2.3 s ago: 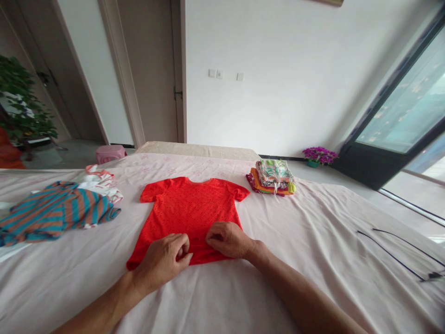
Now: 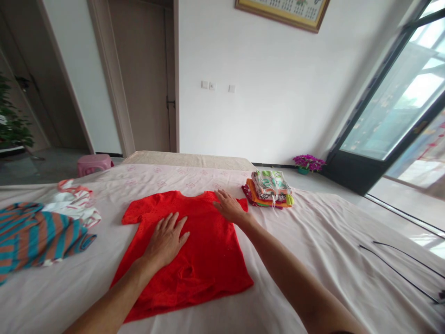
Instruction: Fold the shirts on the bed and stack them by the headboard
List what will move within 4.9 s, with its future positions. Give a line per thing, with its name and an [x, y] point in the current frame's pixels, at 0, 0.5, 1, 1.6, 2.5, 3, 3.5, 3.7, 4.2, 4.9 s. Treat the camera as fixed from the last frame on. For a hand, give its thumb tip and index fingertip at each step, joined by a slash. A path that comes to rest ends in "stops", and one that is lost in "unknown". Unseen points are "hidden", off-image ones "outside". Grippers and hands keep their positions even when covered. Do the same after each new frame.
red T-shirt: [193, 241] [193, 242] [191, 241] [192, 241] [185, 242] stops
left hand: [187, 233]/[185, 218] [187, 232]/[186, 217] [187, 231]/[186, 217] [186, 231]/[186, 217] [163, 202]/[167, 199] [151, 190]/[146, 190] [181, 201]/[179, 194] [180, 204]/[174, 195] [177, 209]/[173, 200] [161, 250]/[159, 229]
right hand: [215, 203]/[215, 192] [221, 198]/[223, 199] [193, 196]/[192, 196] [195, 190]/[194, 188] [211, 194]/[212, 194] [210, 189]/[213, 188] [199, 197]/[198, 189] [197, 199]/[198, 192] [206, 206]/[212, 197] [206, 232]/[213, 216]

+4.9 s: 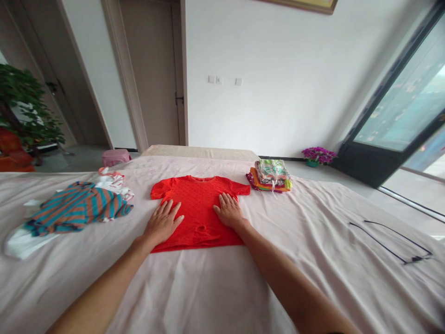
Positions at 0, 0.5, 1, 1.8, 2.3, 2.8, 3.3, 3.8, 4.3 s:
left hand: [181, 217]/[179, 203] [179, 218]/[177, 205] [152, 189]/[152, 187] [164, 179]/[162, 178] unknown
right hand: [215, 206]/[220, 195] [207, 213]/[210, 200] [214, 213]/[216, 201] [215, 212]/[216, 200] unknown

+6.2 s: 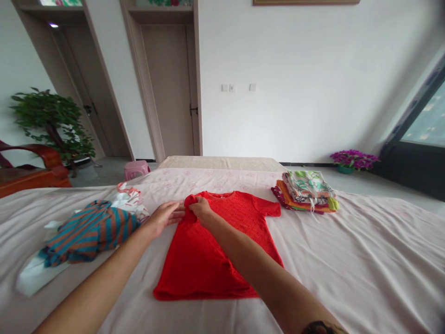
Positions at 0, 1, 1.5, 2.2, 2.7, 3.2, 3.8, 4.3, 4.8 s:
red T-shirt: [217, 244] [233, 243] [233, 244] [232, 245] [231, 245] [230, 246] [230, 246] [234, 248] [236, 245]
left hand: [181, 203]/[185, 205] [219, 266]/[217, 241] [212, 220]/[214, 209] [222, 204]/[219, 197] [223, 209]/[222, 201] [223, 207]/[220, 197] [224, 209]/[222, 199] [245, 238]/[248, 225] [230, 214]/[234, 212]

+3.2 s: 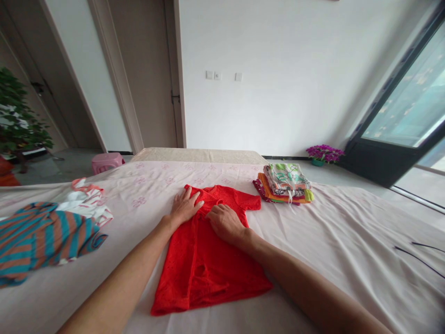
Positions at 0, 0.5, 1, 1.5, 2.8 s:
left hand: [201, 202]/[199, 192] [202, 205]/[201, 194] [222, 236]/[227, 221] [205, 212]/[211, 209] [205, 212]/[200, 198]
right hand: [210, 221]/[207, 222] [208, 223]/[209, 207] [246, 196]/[245, 191] [247, 196]/[248, 193] [212, 218]/[217, 224]

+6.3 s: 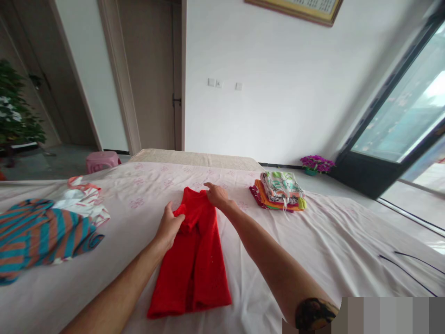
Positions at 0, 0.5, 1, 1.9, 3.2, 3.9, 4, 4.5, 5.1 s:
left hand: [187, 212]/[174, 201] [185, 211]/[176, 198] [189, 212]/[184, 199] [186, 213]/[186, 204] [185, 305]/[197, 278] [177, 223]/[176, 217] [181, 219]/[178, 212] [182, 221]/[182, 216] [201, 211]/[196, 200]
right hand: [209, 192]/[205, 185] [212, 189]/[210, 186] [196, 198]/[193, 199] [198, 191]/[196, 184] [206, 285]/[188, 268] [198, 274]/[182, 271] [197, 274]/[182, 271] [198, 275]/[185, 272] [188, 292]/[183, 288]

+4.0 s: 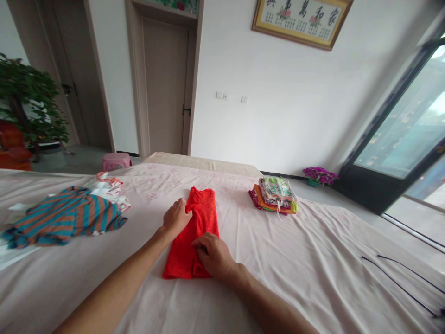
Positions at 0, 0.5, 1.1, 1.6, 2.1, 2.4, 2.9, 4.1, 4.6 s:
red T-shirt: [196, 230] [195, 232] [196, 234] [198, 233] [198, 234] [197, 241] [196, 234] [196, 232] [198, 230]
left hand: [189, 210]/[186, 204] [189, 213]/[189, 209] [205, 207]/[201, 198] [176, 236]/[187, 236] [172, 262]/[180, 260] [165, 273]/[173, 273] unknown
right hand: [201, 250]/[189, 247] [202, 251]/[192, 248] [194, 261]/[190, 259] [226, 243]/[215, 243] [222, 257]/[211, 256] [226, 272]/[210, 269] [214, 231]/[211, 230] [213, 225]/[209, 221] [218, 229]/[211, 230]

